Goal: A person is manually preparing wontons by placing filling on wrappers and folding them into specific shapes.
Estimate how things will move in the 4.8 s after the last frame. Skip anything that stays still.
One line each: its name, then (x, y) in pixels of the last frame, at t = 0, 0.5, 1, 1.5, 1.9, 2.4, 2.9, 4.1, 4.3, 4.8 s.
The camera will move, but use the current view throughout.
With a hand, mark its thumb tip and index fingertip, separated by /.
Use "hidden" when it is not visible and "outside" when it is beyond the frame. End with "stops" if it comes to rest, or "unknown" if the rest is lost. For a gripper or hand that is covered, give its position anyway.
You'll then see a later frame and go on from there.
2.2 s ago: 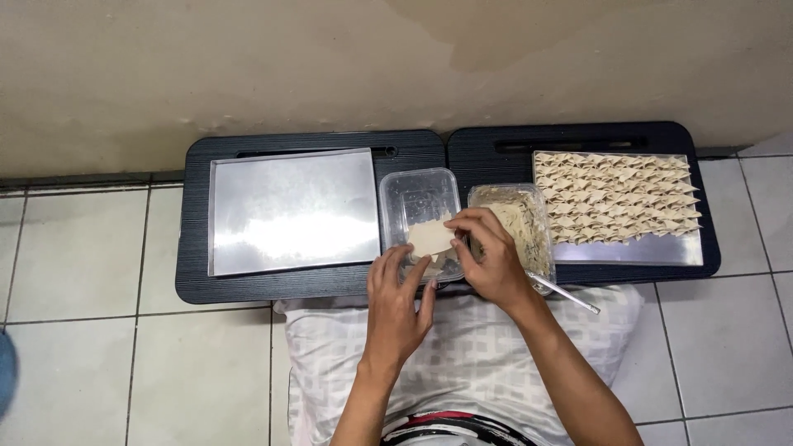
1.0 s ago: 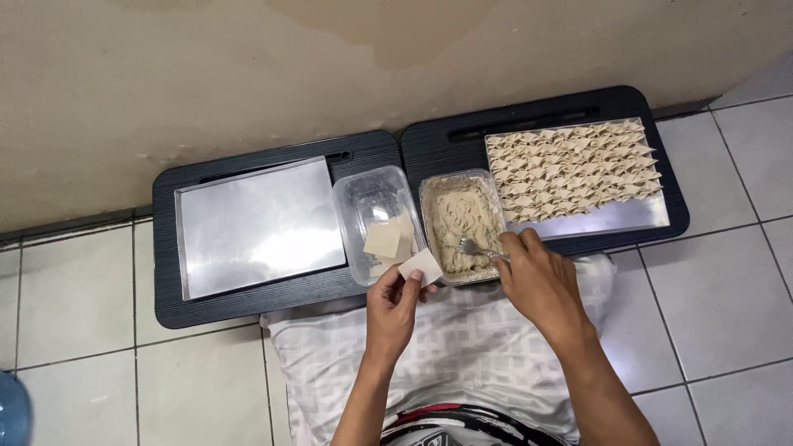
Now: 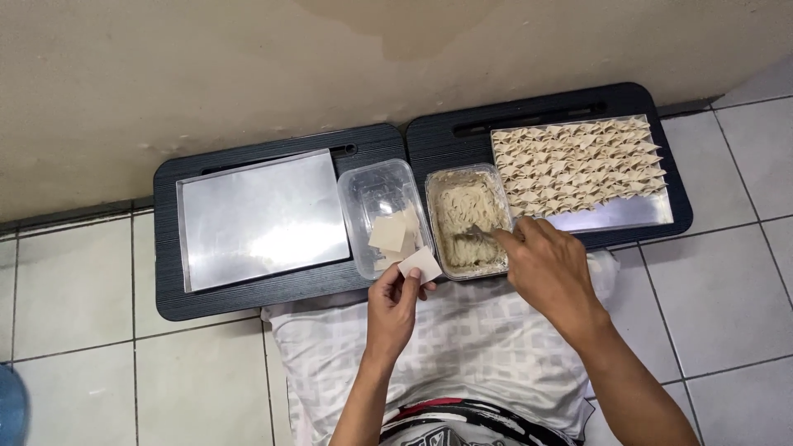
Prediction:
metal fork: (501, 239) (501, 257) (498, 237) (510, 246) (508, 234) (513, 233) (505, 252) (502, 261) (504, 265) (500, 275)
left hand: (417, 271)/(429, 270) (416, 270)/(428, 270) (419, 271)/(431, 273) (418, 272)/(432, 270) (417, 271)/(432, 270) (416, 270)/(430, 268) (416, 269)/(437, 270) (418, 280)/(437, 284) (422, 283)/(437, 293) (420, 277)/(432, 301)
right hand: (515, 247)/(500, 243) (510, 261)/(501, 264) (509, 243)/(498, 243) (531, 250)/(520, 255) (530, 248)/(519, 243) (538, 241)/(522, 238) (527, 255)/(510, 251) (544, 264)/(513, 260) (553, 278)/(515, 265) (549, 290)/(509, 275)

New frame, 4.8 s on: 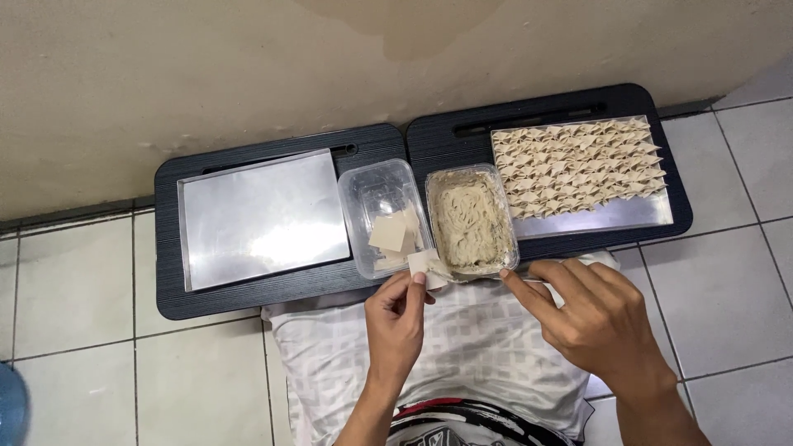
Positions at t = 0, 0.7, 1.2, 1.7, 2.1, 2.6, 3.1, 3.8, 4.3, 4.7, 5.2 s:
left hand: (422, 277)/(434, 301) (414, 274)/(435, 281) (418, 275)/(441, 281) (410, 274)/(438, 280) (419, 279)/(437, 279) (419, 276)/(437, 277) (421, 277)/(441, 279) (420, 279)/(436, 267) (412, 279)/(439, 278) (426, 285)/(443, 280) (413, 276)/(426, 296)
right hand: (551, 290)/(511, 275) (559, 282)/(520, 263) (551, 289)/(511, 261) (560, 285)/(516, 260) (563, 284)/(521, 267) (555, 287)/(511, 272) (564, 281)/(522, 265) (556, 295)/(518, 264) (554, 296)/(509, 266) (559, 286)/(516, 265) (560, 292)/(518, 274)

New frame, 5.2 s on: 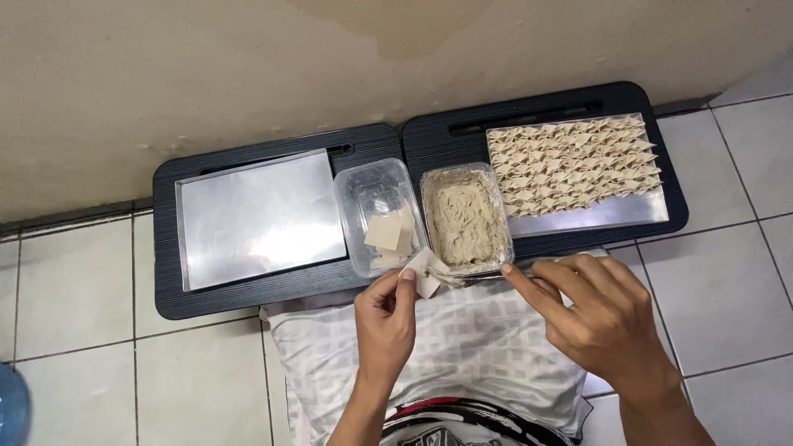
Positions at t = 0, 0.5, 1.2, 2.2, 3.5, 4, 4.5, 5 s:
square wonton wrapper: (424, 271) (428, 272) (426, 273) (433, 278) (440, 278) stops
metal fork: (499, 274) (501, 275) (502, 266) (510, 268) (514, 277) (515, 269) (513, 273) (523, 275)
left hand: (410, 274)/(423, 294) (411, 276)/(432, 274) (416, 275)/(435, 274) (414, 280)/(431, 281) (430, 278)/(435, 304) (423, 275)/(435, 299) (424, 281)/(443, 298) (428, 265)/(441, 288)
right hand: (556, 288)/(514, 271) (554, 288)/(514, 274) (562, 291)/(517, 262) (569, 286)/(522, 261) (573, 293)/(524, 275) (574, 293)/(530, 264) (573, 295)/(534, 274) (579, 301)/(534, 274)

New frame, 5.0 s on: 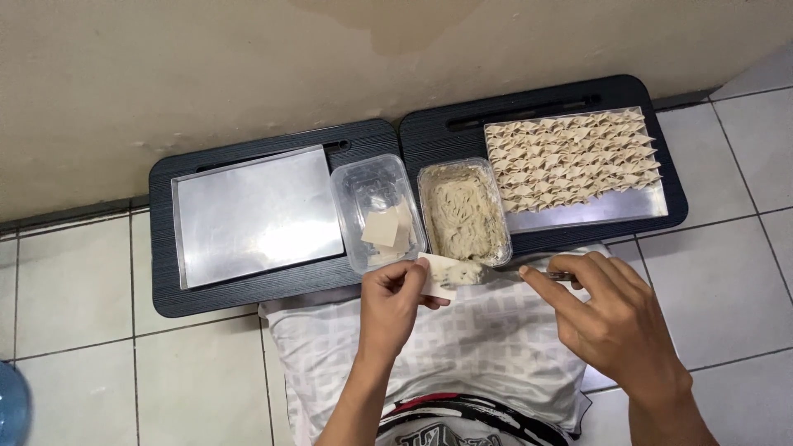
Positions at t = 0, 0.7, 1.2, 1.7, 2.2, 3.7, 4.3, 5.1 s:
metal fork: (517, 274) (523, 255) (497, 244) (531, 258) stops
left hand: (423, 264)/(436, 287) (413, 263)/(429, 267) (406, 266)/(421, 266) (413, 268)/(430, 267) (408, 269)/(426, 267) (445, 277)/(448, 273) (445, 276)/(448, 274) (455, 274)/(454, 276)
right hand: (574, 299)/(528, 272) (563, 273)/(538, 253) (520, 252)/(502, 244) (455, 290)/(451, 275) (432, 289)/(434, 287) (450, 260)/(454, 269) (450, 261)/(448, 259) (456, 261)/(450, 249)

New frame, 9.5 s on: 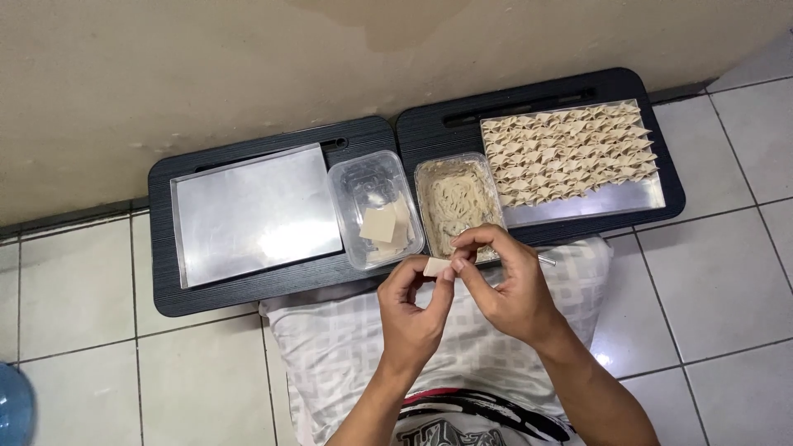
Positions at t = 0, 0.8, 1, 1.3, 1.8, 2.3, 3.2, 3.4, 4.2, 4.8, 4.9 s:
square wonton wrapper: (439, 268) (441, 265) (441, 264) (440, 264) (440, 266) (445, 265) (449, 279) (449, 281) (451, 287) (453, 296) (453, 297)
left hand: (452, 275)/(450, 272) (452, 279)/(455, 274) (455, 279)/(458, 273) (456, 277)/(459, 274) (452, 274)/(452, 271) (441, 285)/(436, 276) (446, 300)/(450, 285) (446, 299)/(451, 287) (445, 306)/(452, 293) (442, 312)/(449, 307) (441, 313)/(449, 307)
right hand: (459, 266)/(455, 244) (460, 263)/(458, 241) (460, 262)/(458, 240) (460, 263)/(457, 241) (460, 267)/(457, 244) (462, 264)/(459, 241) (464, 274)/(462, 247) (465, 276)/(464, 252) (464, 283)/(460, 260) (461, 296)/(452, 268) (460, 298)/(452, 270)

